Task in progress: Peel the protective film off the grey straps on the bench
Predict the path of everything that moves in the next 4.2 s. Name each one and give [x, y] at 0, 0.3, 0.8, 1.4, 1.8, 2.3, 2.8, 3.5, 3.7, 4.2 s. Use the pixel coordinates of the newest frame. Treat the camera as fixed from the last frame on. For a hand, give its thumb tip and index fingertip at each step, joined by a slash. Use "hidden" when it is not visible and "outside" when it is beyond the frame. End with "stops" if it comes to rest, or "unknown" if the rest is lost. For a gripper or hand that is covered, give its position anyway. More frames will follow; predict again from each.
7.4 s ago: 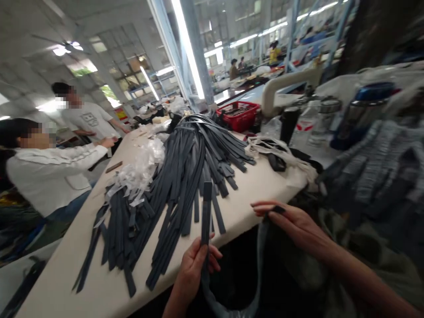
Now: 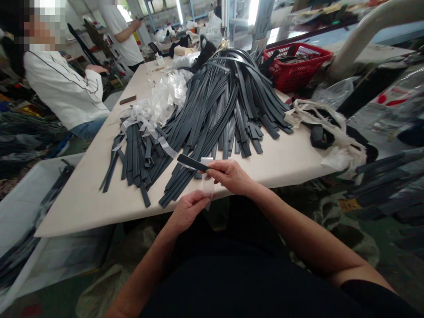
dark grey strap: [195, 164] [196, 160] [195, 164] [193, 171] [195, 169] [236, 192] stops
translucent white film strip: [207, 177] [209, 174] [208, 174] [200, 164] [201, 164] [196, 163] [199, 164] stops
left hand: [210, 198]/[215, 198] [214, 195]/[217, 190] [218, 200]/[212, 200] [223, 204]/[224, 208] [225, 201]/[227, 204] [214, 177]/[213, 180] [217, 173]/[215, 178] stops
right hand: [208, 172]/[201, 176] [208, 169]/[204, 174] [207, 170]/[204, 174] [206, 173]/[203, 175] [209, 171]/[205, 173] [248, 200]/[245, 210] [246, 203]/[243, 212] [243, 201]/[242, 209] stops

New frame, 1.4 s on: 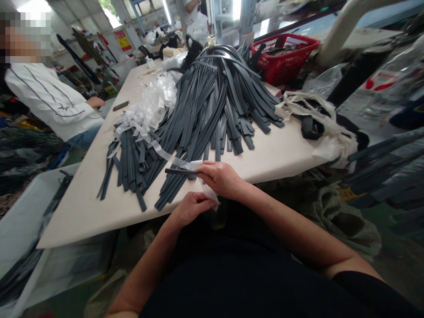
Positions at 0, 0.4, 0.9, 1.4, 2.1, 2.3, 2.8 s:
dark grey strap: [184, 172] [185, 171] [227, 190] stops
left hand: [216, 203]/[217, 206] [217, 200]/[219, 203] [203, 177]/[204, 180] [206, 173]/[206, 178] [207, 174]/[209, 178] stops
right hand: [196, 173]/[194, 176] [199, 172]/[196, 173] [238, 197]/[236, 207] [237, 200]/[235, 209] stops

